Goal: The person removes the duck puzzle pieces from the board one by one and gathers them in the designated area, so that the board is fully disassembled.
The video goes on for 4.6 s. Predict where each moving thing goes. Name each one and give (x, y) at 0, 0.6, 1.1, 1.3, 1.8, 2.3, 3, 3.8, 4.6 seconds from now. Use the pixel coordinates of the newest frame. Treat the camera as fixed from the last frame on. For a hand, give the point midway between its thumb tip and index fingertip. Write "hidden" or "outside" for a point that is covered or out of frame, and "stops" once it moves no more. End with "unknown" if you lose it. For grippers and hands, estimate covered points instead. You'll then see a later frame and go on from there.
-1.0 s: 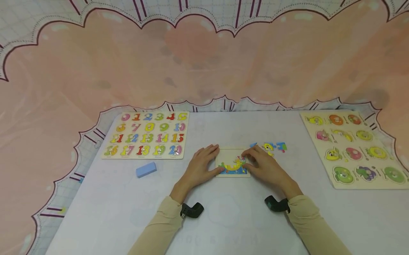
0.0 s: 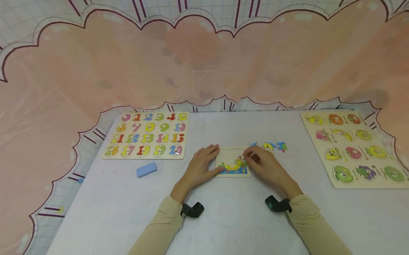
jigsaw piece with pink flower: (242, 160) (254, 155) (262, 152) (266, 151) (275, 151) (280, 154) (284, 155) (284, 156) hidden
right hand: (240, 158) (254, 151) (262, 149) (265, 149) (271, 150) (277, 152) (282, 153) (281, 153) (255, 156)

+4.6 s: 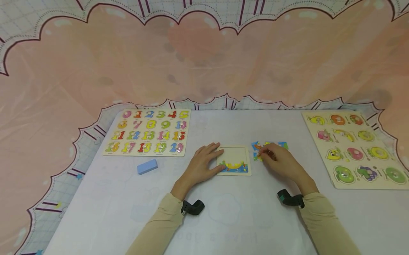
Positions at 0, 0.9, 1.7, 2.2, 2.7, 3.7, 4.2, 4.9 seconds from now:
blue and green corner jigsaw piece: (224, 167) (224, 166) (224, 166) (224, 166) (225, 167) (226, 169) (232, 166) (246, 163)
right hand: (257, 155) (225, 167) (224, 167) (224, 166) (225, 167) (223, 168) (231, 163) (243, 161)

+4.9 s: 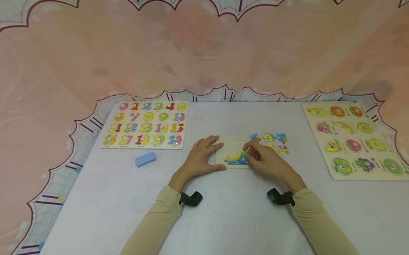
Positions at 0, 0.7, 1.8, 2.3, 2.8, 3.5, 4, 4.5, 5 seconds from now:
blue and green corner jigsaw piece: (244, 157) (256, 160) (259, 163) hidden hidden hidden hidden hidden hidden
right hand: (241, 154) (253, 155) (252, 157) (239, 157) (229, 158) stops

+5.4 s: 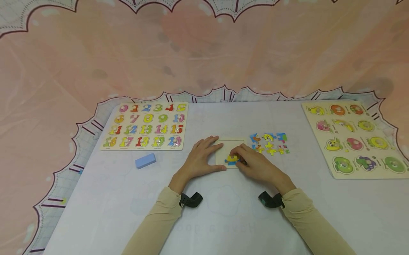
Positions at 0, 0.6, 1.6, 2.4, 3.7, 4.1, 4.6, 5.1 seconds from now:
yellow and blue duck-belly jigsaw piece: (232, 160) (232, 161) (234, 161) (243, 161) (266, 160) (270, 162) stops
right hand: (229, 160) (227, 159) (230, 161) (238, 160) (258, 159) (264, 159) stops

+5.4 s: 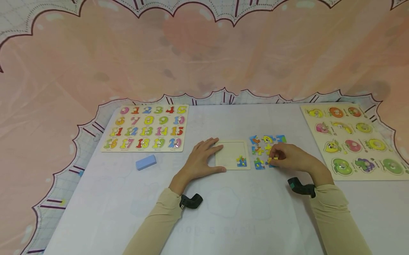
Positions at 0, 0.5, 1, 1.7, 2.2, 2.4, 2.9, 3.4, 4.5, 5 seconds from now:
blue corner jigsaw piece with reeds: (242, 162) (242, 162) (242, 162) (241, 162) (241, 162) (241, 162) (241, 162) (241, 162) (251, 158) (259, 158)
right hand: (267, 161) (266, 162) (257, 158) (237, 159) (235, 161) (236, 161) (235, 162) (235, 162) (245, 158) (253, 159)

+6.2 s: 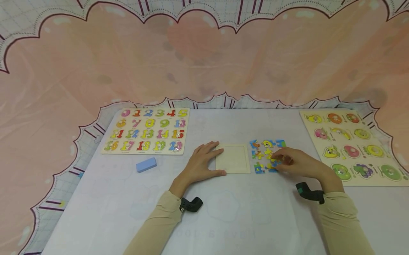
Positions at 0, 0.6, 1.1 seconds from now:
blue corner jigsaw piece with reeds: (275, 164) (282, 165) (285, 167)
right hand: (269, 164) (276, 166) (278, 167)

